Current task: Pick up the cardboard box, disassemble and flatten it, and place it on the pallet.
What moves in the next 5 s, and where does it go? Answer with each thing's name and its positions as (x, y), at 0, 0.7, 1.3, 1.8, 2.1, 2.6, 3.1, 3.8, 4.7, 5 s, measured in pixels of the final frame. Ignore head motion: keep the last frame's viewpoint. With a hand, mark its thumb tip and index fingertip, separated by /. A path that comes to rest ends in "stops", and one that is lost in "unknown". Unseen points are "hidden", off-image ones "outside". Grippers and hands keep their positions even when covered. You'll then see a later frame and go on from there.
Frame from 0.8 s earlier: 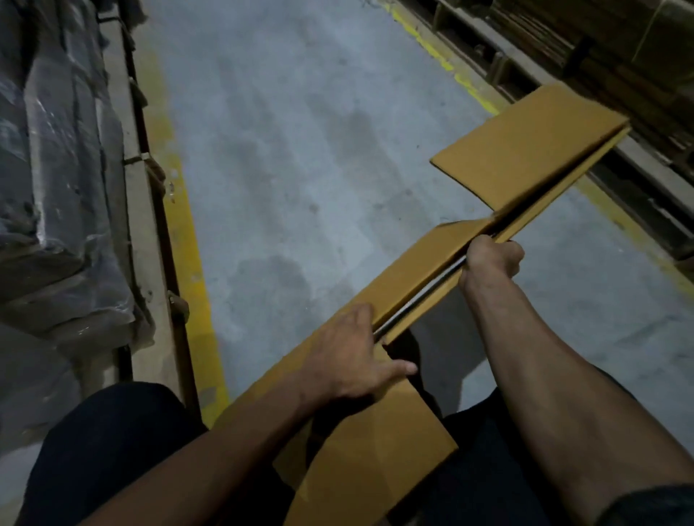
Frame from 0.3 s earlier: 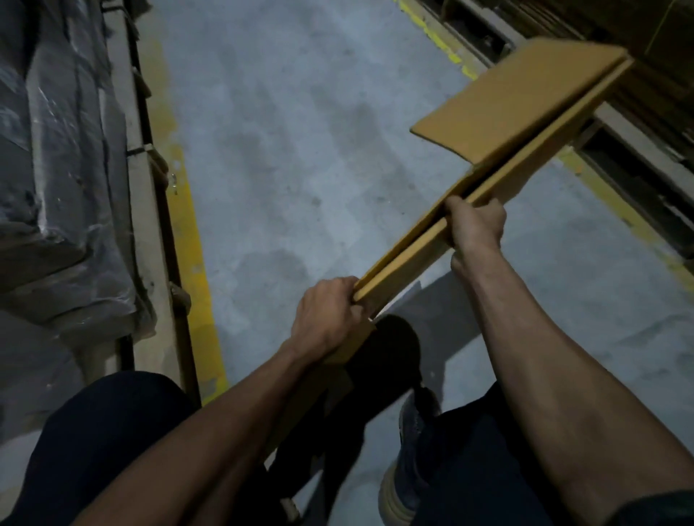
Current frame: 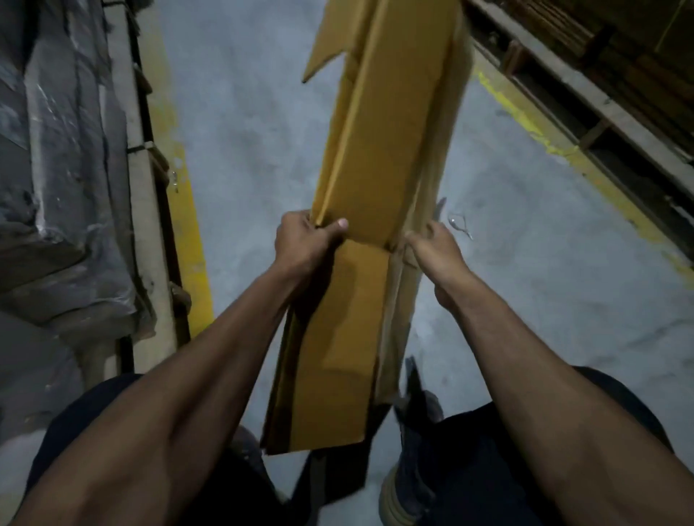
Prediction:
brown cardboard box: (374, 195) (328, 159) (337, 212) (342, 222) (327, 211) (332, 223) (323, 221) (309, 115) outside outside
left hand: (350, 220)/(334, 235) (285, 133)/(283, 168) (235, 258)/(232, 233) (258, 302)/(273, 255) (247, 271)/(260, 239) (289, 323)/(281, 341) (256, 276)/(264, 274) (216, 194)/(220, 197) outside outside
right hand: (405, 227)/(422, 219) (442, 255)/(437, 257) (392, 258)/(394, 246) (393, 268)/(399, 255) (389, 259)/(396, 248) (387, 272)/(393, 264) (371, 281)/(377, 271) (391, 168)/(404, 167) outside outside

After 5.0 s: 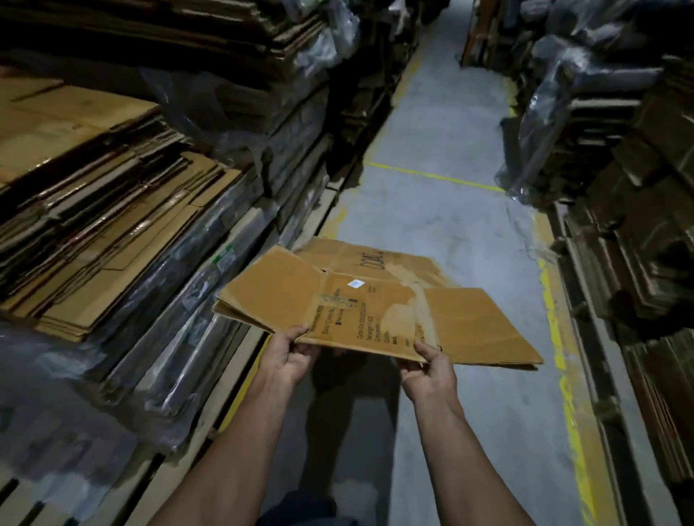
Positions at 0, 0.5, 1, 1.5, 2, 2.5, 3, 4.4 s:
brown cardboard box: (369, 298) (408, 288) (446, 286) (413, 239) (186, 138) (125, 143) (27, 99) outside
left hand: (309, 333)/(305, 320) (366, 347)/(357, 336) (414, 370)/(395, 356) (357, 372)/(336, 351) (186, 264)/(173, 255) (129, 238)/(118, 233) (29, 183)/(15, 186) (46, 170)/(12, 153)
right hand: (407, 344)/(421, 338) (465, 324)/(458, 312) unknown

